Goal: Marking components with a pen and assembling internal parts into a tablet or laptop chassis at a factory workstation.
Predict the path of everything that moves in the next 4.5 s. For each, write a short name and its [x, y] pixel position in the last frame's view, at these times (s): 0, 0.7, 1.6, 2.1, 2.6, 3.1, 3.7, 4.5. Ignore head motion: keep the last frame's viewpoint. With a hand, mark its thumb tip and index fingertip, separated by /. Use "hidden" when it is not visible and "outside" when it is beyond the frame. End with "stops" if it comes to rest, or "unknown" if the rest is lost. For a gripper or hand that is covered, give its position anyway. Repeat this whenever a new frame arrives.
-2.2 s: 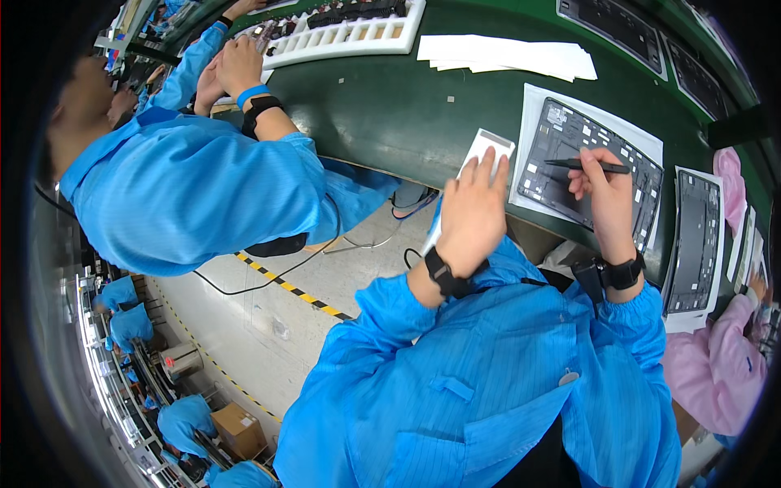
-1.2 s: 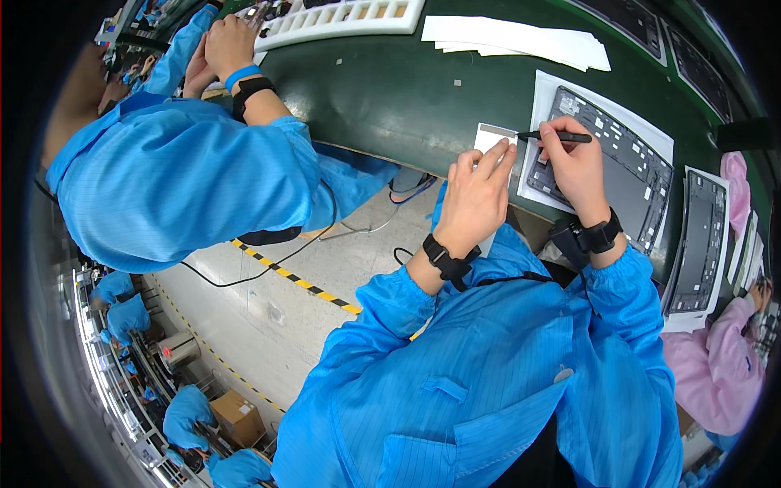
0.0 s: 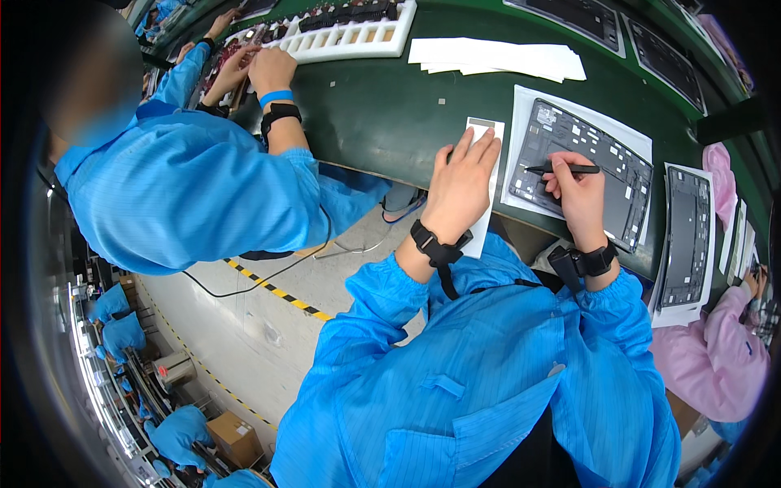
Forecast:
black tweezers: [564, 170] [561, 175] [528, 124] [539, 124] [677, 230] [656, 230] [653, 227] [541, 83]
white sticker backing strip: [477, 187] [477, 177] [479, 173] [483, 175] [460, 145] [460, 143] [460, 143] [462, 130]
left hand: [482, 170]/[494, 142] [499, 188]/[521, 164] [498, 174]/[505, 147] [500, 177]/[507, 149] [480, 142]/[497, 109] [610, 252]/[624, 230] [617, 253]/[630, 224] [482, 128]/[482, 101]
right hand: [555, 158]/[548, 158] [549, 164]/[545, 163] [517, 113]/[515, 125] [529, 114]/[523, 116] [677, 218]/[670, 215] [652, 222]/[646, 220] [649, 219]/[645, 221] [530, 71]/[525, 82]

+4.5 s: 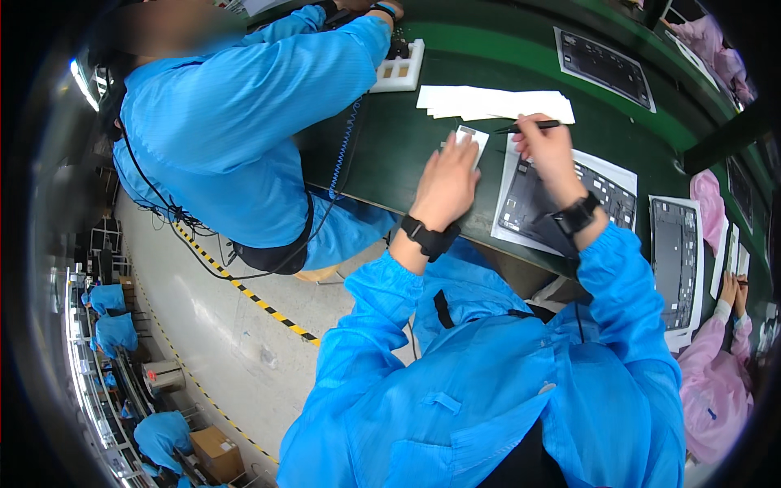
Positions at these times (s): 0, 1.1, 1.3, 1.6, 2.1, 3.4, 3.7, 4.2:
black tweezers: [528, 127] [505, 137] [510, 137] [526, 127] [672, 200] [518, 141] [515, 143] [634, 159]
white sticker backing strip: [456, 171] [471, 189] [472, 189] [469, 190] [455, 169] [468, 201] [462, 193] [454, 182]
left hand: [474, 169]/[475, 145] [492, 200]/[483, 167] [493, 199]/[483, 167] [489, 199]/[481, 167] [486, 165]/[481, 137] [494, 222]/[490, 192] unknown
right hand: [518, 117]/[514, 127] [495, 128]/[496, 138] [499, 127]/[496, 132] [520, 118]/[513, 120] [667, 187]/[658, 186] [510, 130]/[509, 143] [506, 134]/[505, 144] [629, 148]/[621, 149]

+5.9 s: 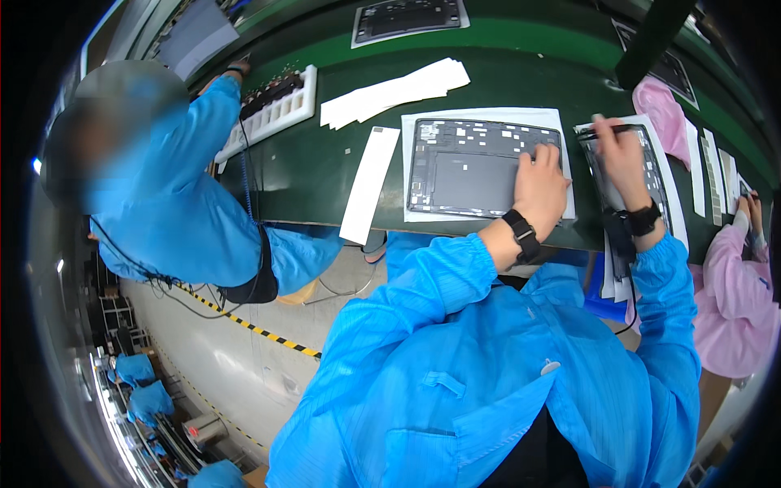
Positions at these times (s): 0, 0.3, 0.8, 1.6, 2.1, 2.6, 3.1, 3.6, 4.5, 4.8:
black tweezers: [607, 132] [659, 200] [661, 244] [680, 277] [672, 254] [673, 279] [627, 153] [619, 160] [606, 171] [582, 131]
dark tablet chassis on white sheet: [484, 167] [491, 169] [512, 96] [521, 18] [475, 12] stops
dark tablet chassis on white sheet: [409, 18] [409, 18] [409, 18] [409, 18] [365, 22] [386, 20] outside [499, 169] [480, 170] [482, 179]
left hand: [564, 184]/[552, 159] [431, 157]/[410, 159] [416, 52]/[405, 52] [454, 8]/[447, 10] [302, 50]/[299, 52] [352, 34]/[349, 36] outside/[286, 3] [400, 145]/[416, 143] [416, 167]/[419, 179] [399, 177]/[390, 168]
right hand: [594, 121]/[592, 135] [658, 183]/[647, 194] [661, 228]/[653, 240] [686, 263]/[679, 271] [679, 233]/[673, 242] [678, 266]/[671, 277] [640, 148]/[614, 147] [600, 139]/[576, 133] [603, 162]/[585, 154] [575, 114]/[553, 122]

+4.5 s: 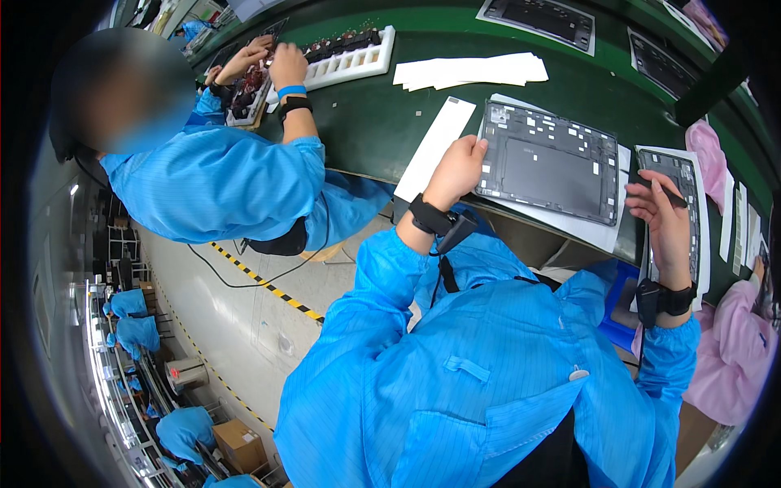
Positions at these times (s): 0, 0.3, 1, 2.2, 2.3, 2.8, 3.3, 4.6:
black tweezers: [659, 189] [649, 146] [476, 99] [487, 90] [498, 87] [576, 184] [576, 181] [524, 181]
white sticker backing strip: [433, 149] [436, 145] [462, 174] [465, 172] [457, 175] [446, 145] stops
left hand: [485, 144]/[483, 157] [466, 149]/[458, 140] [455, 160]/[459, 133] [459, 160]/[462, 131] [454, 162]/[457, 132] [494, 195]/[481, 164] [499, 215]/[482, 157] [493, 216]/[486, 176]
right hand: [659, 180]/[643, 169] [647, 130]/[625, 132] [467, 95]/[470, 101] [477, 83]/[473, 86] [491, 81]/[484, 84] [573, 172]/[563, 170] [568, 172]/[559, 172] [513, 173]/[509, 174]

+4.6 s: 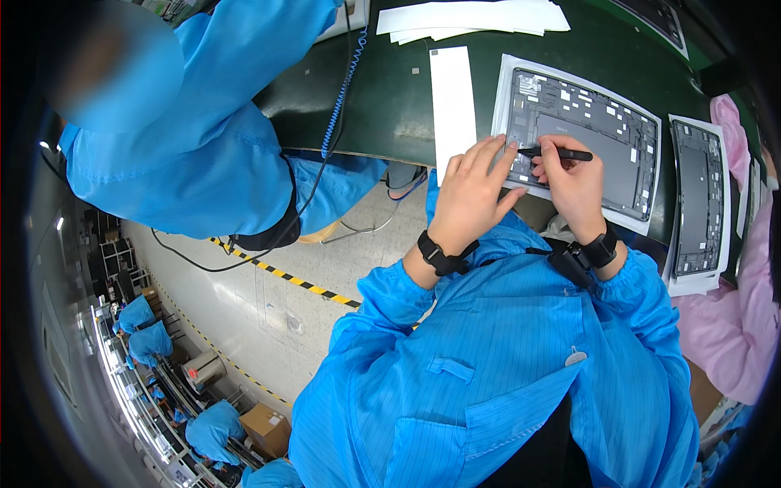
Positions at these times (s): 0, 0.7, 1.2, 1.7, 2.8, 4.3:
black tweezers: [555, 152] [486, 44] [487, 32] [484, 32] [717, 163] [672, 192]
white sticker backing strip: [454, 110] [455, 114] [462, 102] [456, 103] [461, 75] [753, 169]
left hand: [519, 193]/[510, 147] [467, 125]/[458, 92] [479, 121]/[467, 80] [479, 127]/[468, 86] [451, 104]/[442, 77] [630, 225]/[642, 189]
right hand: [543, 143]/[536, 143] [477, 33]/[477, 46] [473, 24]/[477, 37] [472, 23]/[475, 35] [716, 147]/[705, 137] [665, 186]/[661, 187]

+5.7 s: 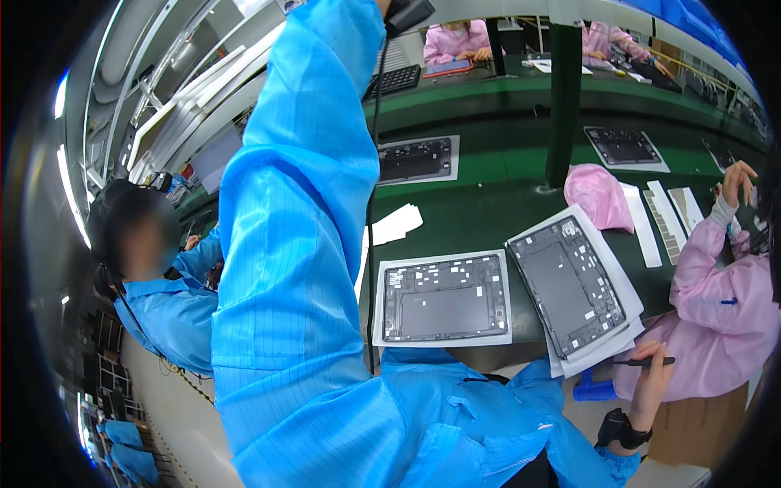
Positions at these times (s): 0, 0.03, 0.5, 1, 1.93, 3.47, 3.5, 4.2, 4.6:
black tweezers: [644, 361] [646, 363] [644, 339] [638, 190] hidden [457, 138] [462, 136] [679, 327] [637, 348]
dark tablet chassis on white sheet: [624, 146] [624, 146] [624, 146] [624, 146] hidden [425, 167] [433, 164] [617, 259] [607, 282]
strip of gray adhesive pads: hidden hidden hidden outside hidden [351, 281] [353, 278] [360, 282] [365, 304]
right hand: [661, 346]/[643, 360] [662, 346]/[644, 361] [659, 321]/[641, 341] [640, 181]/[632, 194] [460, 2]/outside [441, 147]/[444, 152] [444, 144]/[447, 148] [660, 312]/[659, 305] [629, 343]/[628, 340]

